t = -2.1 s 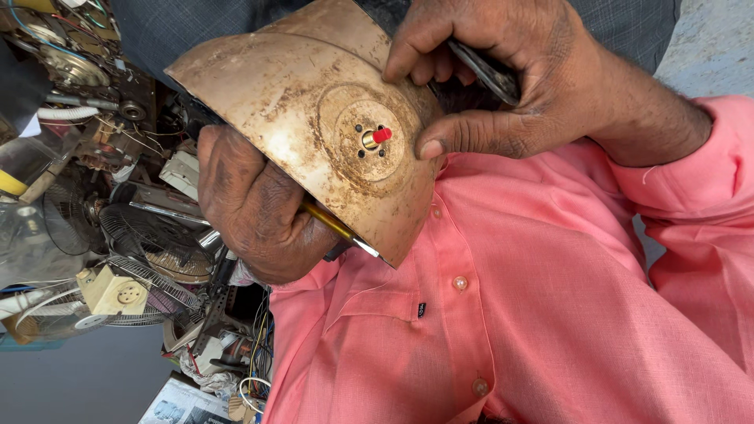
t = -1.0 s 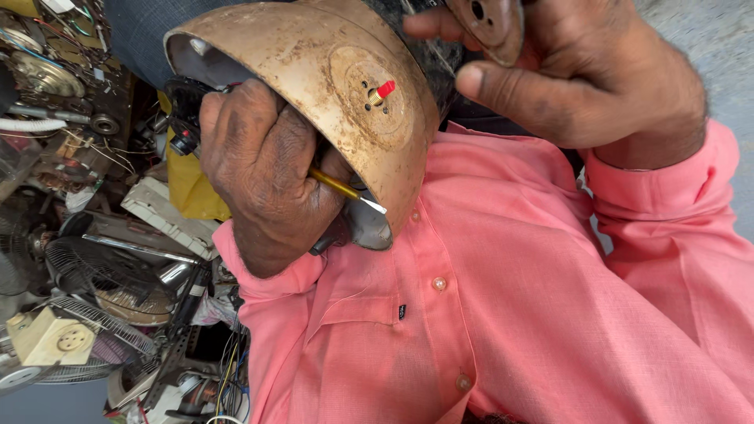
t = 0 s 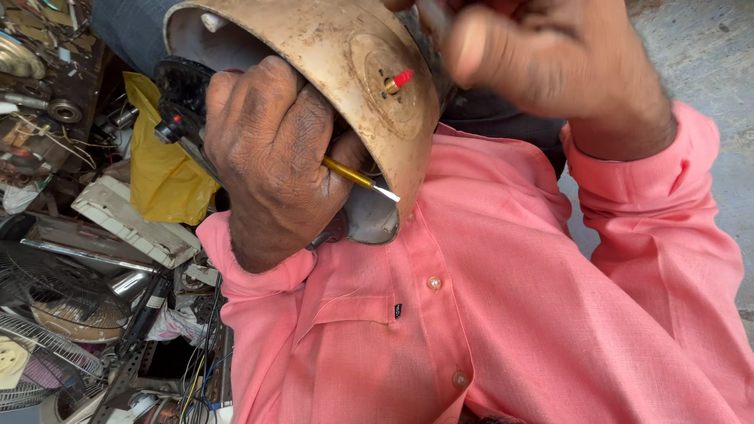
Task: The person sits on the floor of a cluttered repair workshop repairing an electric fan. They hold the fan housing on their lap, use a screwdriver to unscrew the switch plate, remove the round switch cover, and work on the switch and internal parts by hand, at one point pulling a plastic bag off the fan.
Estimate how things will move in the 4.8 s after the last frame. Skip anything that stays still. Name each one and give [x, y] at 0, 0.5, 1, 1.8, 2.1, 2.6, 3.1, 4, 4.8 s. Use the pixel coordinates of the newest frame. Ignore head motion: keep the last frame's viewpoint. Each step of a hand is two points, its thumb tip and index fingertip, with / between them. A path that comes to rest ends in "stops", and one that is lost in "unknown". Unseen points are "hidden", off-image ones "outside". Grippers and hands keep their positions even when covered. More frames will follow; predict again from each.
beige fan housing: [328, 71] [336, 82] [337, 76] [319, 73] [317, 73] [316, 75] [326, 78] [307, 76] [304, 79]
yellow screwdriver: [357, 178] [358, 177] [358, 176] [351, 179] [351, 181] [350, 183] [354, 182] [342, 190] [339, 183]
round black switch plate: [436, 21] [388, 44] [393, 79] [388, 78] [387, 80] [386, 80] [391, 86] [384, 92] [374, 97]
right hand: [463, 70]/[437, 30] [382, 83]/[406, 54] [400, 65]/[400, 44] [433, 124]/[413, 51] [434, 124]/[415, 49] [439, 115]/[406, 35] [423, 135]/[366, 52] [425, 129]/[378, 58] [420, 135]/[371, 63]

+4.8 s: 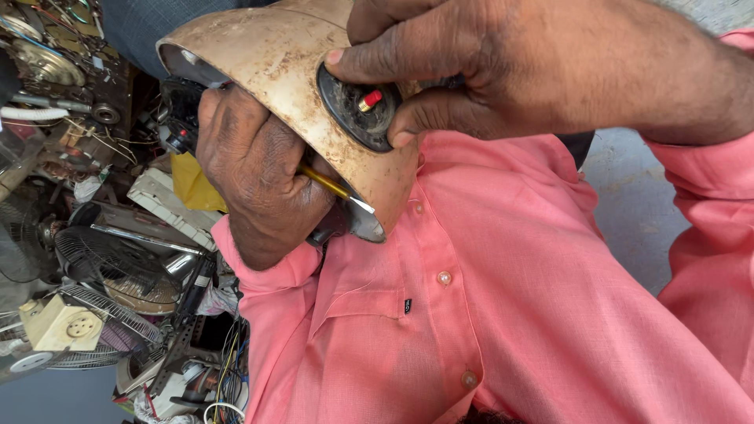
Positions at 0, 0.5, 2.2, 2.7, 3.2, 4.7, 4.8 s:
beige fan housing: [292, 88] [310, 75] [346, 78] [340, 92] [356, 102] [359, 115] [360, 115]
yellow screwdriver: [333, 188] [348, 162] [397, 107] [358, 150] [361, 157] stops
round black switch plate: [360, 104] [375, 86] [419, 29] [383, 73] [386, 74] [380, 77] [379, 79]
left hand: [356, 126]/[324, 89] [366, 103]/[337, 83] [395, 75]/[369, 50] [366, 108]/[335, 84] [364, 111]/[334, 99] stops
right hand: [410, 139]/[355, 68] [414, 129]/[367, 49] unknown

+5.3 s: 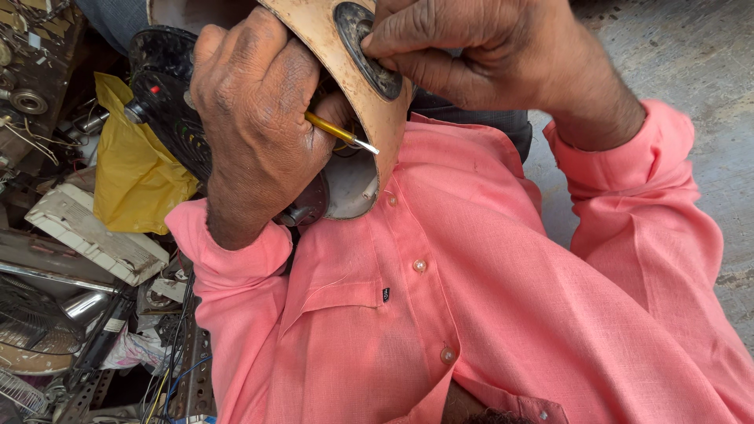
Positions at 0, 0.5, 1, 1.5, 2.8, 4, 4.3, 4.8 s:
beige fan housing: [345, 88] [345, 88] [345, 90] [345, 92] [323, 84] stops
yellow screwdriver: [338, 132] [338, 133] [337, 133] [337, 135] [320, 75] [328, 69] [330, 69] [335, 74]
round black switch plate: [365, 51] [364, 50] [363, 51] [365, 52] [352, 20] stops
left hand: [346, 93]/[322, 58] [346, 91]/[321, 62] [342, 91]/[321, 63] [342, 92]/[321, 65] [325, 50]/[301, 27] [319, 50]/[301, 36] [319, 46]/[303, 30] [324, 51]/[306, 32]
right hand: [401, 64]/[388, 53] [396, 69]/[392, 62] [387, 69]/[386, 64] [402, 63]/[388, 50] [370, 35]/[362, 7] [357, 19]/outside [361, 32]/[359, 7] [357, 19]/outside

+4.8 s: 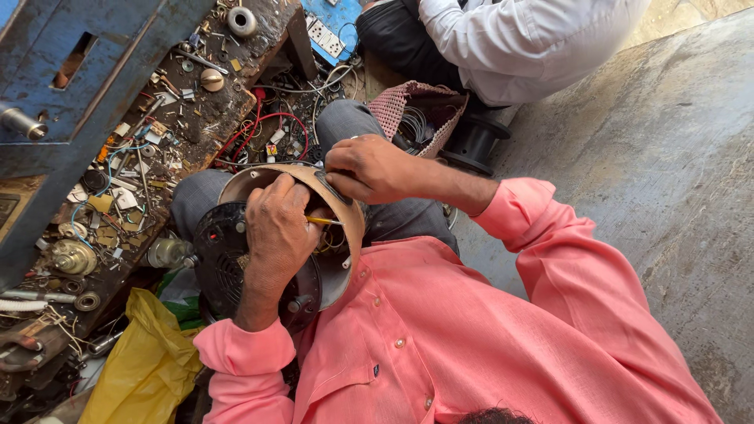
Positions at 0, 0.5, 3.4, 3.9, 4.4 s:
beige fan housing: [316, 226] [312, 228] [300, 177] [296, 176] [307, 205]
round black switch plate: [332, 186] [331, 184] [332, 175] stops
left hand: [315, 211]/[305, 201] [307, 212]/[303, 201] [322, 196]/[306, 187] [321, 192]/[306, 177] [310, 203]/[302, 186]

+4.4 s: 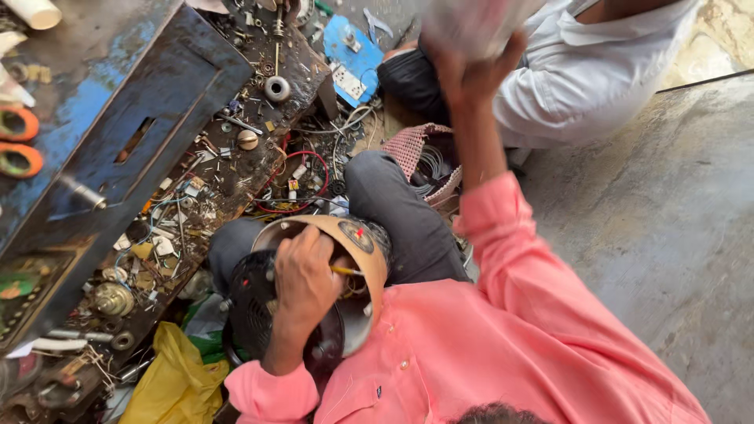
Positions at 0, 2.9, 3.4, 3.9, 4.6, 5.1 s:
beige fan housing: [336, 265] [341, 270] [359, 282] [360, 287] [342, 270] [334, 279]
yellow screwdriver: [345, 271] [366, 262] [353, 276] [358, 280] [368, 268] [347, 271]
round black switch plate: [356, 236] [368, 238] [370, 243] [371, 248] hidden hidden
left hand: [339, 262]/[332, 247] [348, 255]/[345, 249] [346, 261]/[330, 264] [349, 268]/[336, 268] [356, 263]/[349, 252] [327, 268]/[329, 254]

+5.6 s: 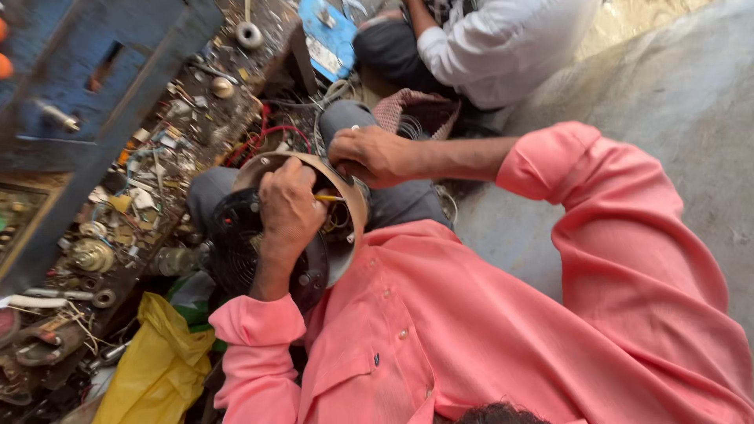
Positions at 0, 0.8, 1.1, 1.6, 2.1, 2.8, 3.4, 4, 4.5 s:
beige fan housing: [320, 206] [320, 205] [318, 199] [335, 188] [335, 185] [337, 194] [333, 194] [350, 172] [350, 169]
yellow screwdriver: [328, 198] [329, 197] [334, 195] [337, 201] [336, 205] [337, 206] [350, 189] [358, 155] [357, 151]
left hand: [321, 192]/[313, 184] [324, 192]/[316, 181] [317, 178]/[310, 157] [331, 186]/[319, 179] [336, 188]/[322, 173] [334, 188]/[321, 180] [331, 177]/[329, 171] [350, 149]/[328, 136] [351, 149]/[327, 134]
right hand: [336, 174]/[330, 164] [338, 174]/[331, 162] [340, 163]/[342, 151] [385, 151]/[385, 141] [357, 173]/[350, 159] [353, 171]/[352, 164] [357, 158]/[363, 150] [435, 233]/[446, 232] [481, 267]/[536, 326]

